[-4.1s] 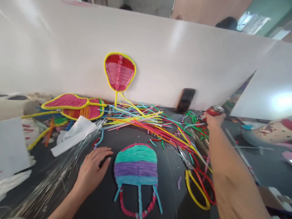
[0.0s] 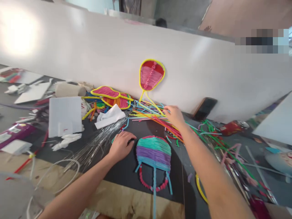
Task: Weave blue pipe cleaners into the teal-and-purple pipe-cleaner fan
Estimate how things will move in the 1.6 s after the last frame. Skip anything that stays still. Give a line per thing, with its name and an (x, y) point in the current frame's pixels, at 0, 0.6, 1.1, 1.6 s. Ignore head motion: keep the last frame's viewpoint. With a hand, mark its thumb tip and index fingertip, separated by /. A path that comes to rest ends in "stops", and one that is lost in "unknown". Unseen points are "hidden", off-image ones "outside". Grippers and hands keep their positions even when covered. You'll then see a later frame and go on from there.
teal-and-purple pipe-cleaner fan: (154, 156) (154, 156) (154, 156) (152, 148)
light blue pipe cleaner: hidden (219, 91) (175, 138) (171, 134)
left hand: (132, 141)/(136, 140) (132, 140)/(136, 136) (142, 142)/(139, 138) (143, 132)/(140, 132)
right hand: (164, 110)/(163, 110) (199, 97)/(199, 98) (185, 144)/(182, 136) (172, 154)/(172, 144)

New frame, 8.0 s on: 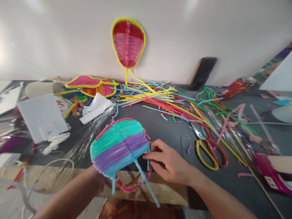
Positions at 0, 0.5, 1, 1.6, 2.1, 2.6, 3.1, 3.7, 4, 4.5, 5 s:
teal-and-purple pipe-cleaner fan: (123, 151) (120, 152) (134, 161) (139, 180) (139, 177) (138, 175) (137, 177) (137, 179) (136, 179) (135, 176) (133, 176)
yellow-and-red scissors: (208, 147) (208, 147) (208, 147) (208, 147) (208, 147) (208, 147) (208, 147) (208, 147) (208, 147) (205, 147) (219, 153)
right hand: (153, 163)/(143, 159) (153, 157)/(149, 159) (161, 135)/(161, 140) (159, 145)/(160, 148) (161, 142)/(163, 148) (164, 145)/(157, 144) (161, 148)/(156, 142) (161, 144)/(160, 147) (171, 138)/(167, 132) (208, 152)/(207, 143) (215, 158)/(217, 136)

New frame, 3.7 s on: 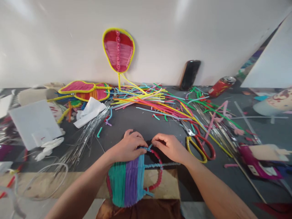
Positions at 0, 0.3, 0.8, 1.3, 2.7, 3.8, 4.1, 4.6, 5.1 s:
teal-and-purple pipe-cleaner fan: (131, 178) (130, 178) (129, 175) (128, 176) (132, 171) (129, 174) (130, 174) (127, 176) (127, 175)
yellow-and-red scissors: (198, 144) (198, 144) (195, 143) (206, 146) (165, 163) (190, 142) stops
left hand: (147, 151)/(148, 150) (145, 148)/(146, 152) (139, 148)/(145, 149) (134, 151)/(143, 144) (135, 147)/(144, 132) (135, 150)/(143, 136) (135, 150)/(143, 136) (134, 153)/(141, 140) (134, 152)/(141, 140)
right hand: (153, 142)/(152, 146) (162, 136)/(159, 131) (198, 148)/(197, 139) (203, 152)/(204, 132) (168, 167)/(162, 152) (144, 145)/(147, 151) (145, 145)/(146, 150) (148, 135)/(146, 132) (158, 125)/(154, 122)

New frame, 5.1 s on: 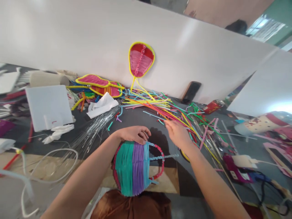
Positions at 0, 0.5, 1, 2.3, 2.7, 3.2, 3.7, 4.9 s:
teal-and-purple pipe-cleaner fan: (137, 166) (145, 147) (158, 114) (157, 121) (157, 121) (157, 122) (155, 122) (159, 119)
left hand: (146, 145)/(150, 137) (139, 116)/(146, 120) (148, 120)/(148, 117) (143, 124)/(143, 126) (141, 124)/(140, 126) (143, 123)/(138, 119) (144, 125)/(142, 121) (138, 119)/(136, 118)
right hand: (166, 127)/(161, 124) (161, 134)/(163, 140) (175, 122)/(171, 125) (168, 124)/(165, 124) (169, 123)/(166, 124) (166, 125)/(163, 126) (165, 126)/(162, 127) (170, 125)/(168, 123)

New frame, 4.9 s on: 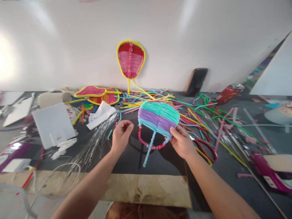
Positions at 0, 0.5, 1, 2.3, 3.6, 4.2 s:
teal-and-purple pipe-cleaner fan: (157, 122) (156, 123) (156, 123) (154, 128) (151, 125) (153, 126)
left hand: (134, 125)/(133, 124) (139, 128)/(140, 130) (140, 129)/(140, 135) (142, 133)/(144, 133) (145, 133)/(146, 131) (148, 136)/(149, 134)
right hand: (170, 128)/(168, 125) (168, 130)/(165, 124) (168, 129)/(165, 124) (171, 126)/(170, 120) (153, 144)/(149, 138) (152, 144)/(155, 147)

